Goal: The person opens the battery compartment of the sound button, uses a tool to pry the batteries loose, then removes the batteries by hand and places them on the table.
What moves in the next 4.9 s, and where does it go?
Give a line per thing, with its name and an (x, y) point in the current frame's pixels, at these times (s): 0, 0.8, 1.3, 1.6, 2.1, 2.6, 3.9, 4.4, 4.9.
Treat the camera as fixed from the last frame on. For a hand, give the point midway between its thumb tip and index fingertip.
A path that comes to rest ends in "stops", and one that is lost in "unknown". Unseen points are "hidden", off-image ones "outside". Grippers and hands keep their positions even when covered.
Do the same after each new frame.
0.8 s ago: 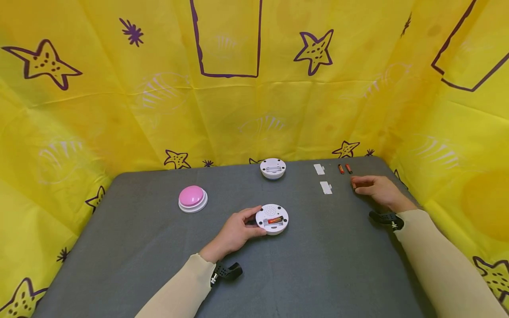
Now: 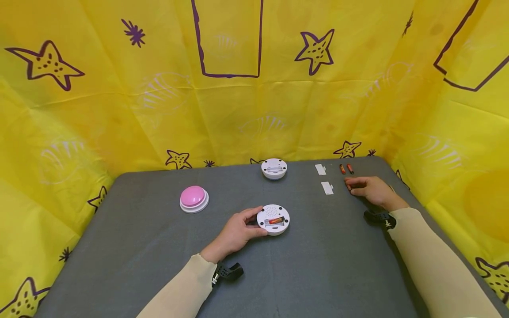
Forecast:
orange and black battery: (276, 221) (276, 221) (276, 221) (276, 221) (276, 221) (277, 220) (280, 217) (298, 205) (304, 204)
right hand: (347, 187) (351, 185) (352, 174) (335, 175) (289, 208) (278, 219) (281, 215) (297, 198) (301, 197)

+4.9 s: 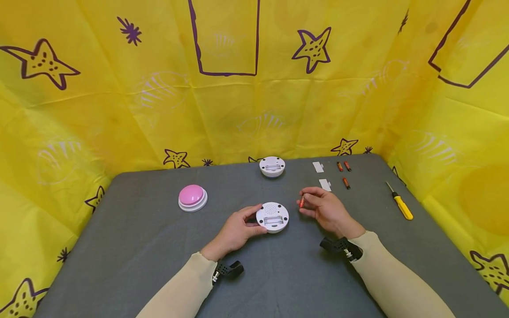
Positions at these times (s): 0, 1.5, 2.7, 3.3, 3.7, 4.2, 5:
white round sound button: (272, 216) (272, 216) (273, 216) (274, 213) (275, 200) (277, 187) (277, 188)
orange and black battery: (302, 201) (357, 178) (354, 182) stops
left hand: (262, 219) (262, 218) (262, 218) (264, 215) (266, 202) (268, 189) (267, 189)
right hand: (299, 195) (354, 175) (355, 179) (296, 198) (281, 203) (283, 191) (282, 191)

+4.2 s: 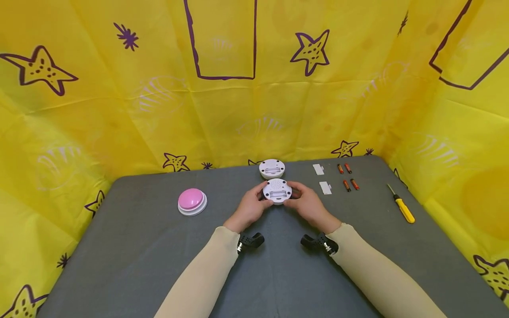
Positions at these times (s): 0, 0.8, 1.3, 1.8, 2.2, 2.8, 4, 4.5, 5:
pink and white sound button: (192, 201) (192, 201) (192, 201) (192, 201) (192, 202) (201, 204) (255, 208) (271, 222) (282, 236)
white battery cover: hidden hidden hidden hidden hidden hidden hidden (269, 226) (281, 241)
left hand: (268, 192) (267, 193) (247, 192) (179, 193) (183, 201) (194, 202) (241, 208) (258, 224) (270, 237)
right hand: (282, 194) (282, 194) (290, 179) (234, 180) (205, 194) (203, 201) (260, 211) (276, 218) (282, 227)

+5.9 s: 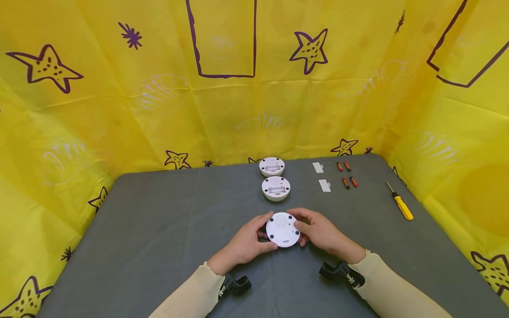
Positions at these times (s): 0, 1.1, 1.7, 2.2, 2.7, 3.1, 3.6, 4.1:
right hand: (286, 221) (284, 237) (283, 241) (284, 244) (285, 242) (286, 243) (288, 246) (293, 247)

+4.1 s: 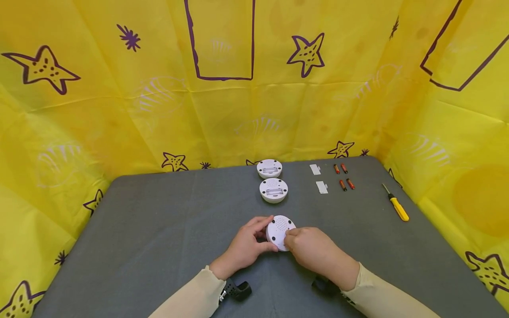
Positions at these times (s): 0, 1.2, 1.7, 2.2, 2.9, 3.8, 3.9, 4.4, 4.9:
white battery cover: (281, 238) (279, 236) (279, 234) (280, 232) (287, 222) (331, 197) (330, 200) (329, 205) (329, 207)
right hand: (291, 248) (287, 249) (284, 243) (286, 245) (292, 228) (333, 199) (333, 202) (331, 207) (332, 208)

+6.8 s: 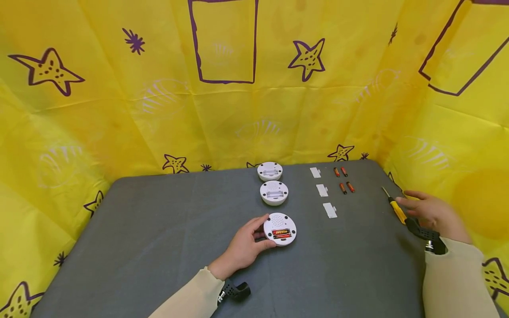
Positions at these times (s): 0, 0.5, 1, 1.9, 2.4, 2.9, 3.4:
yellow-handled screwdriver: (395, 207) (395, 206) (385, 200) (366, 188) (340, 192) (333, 192) (316, 203)

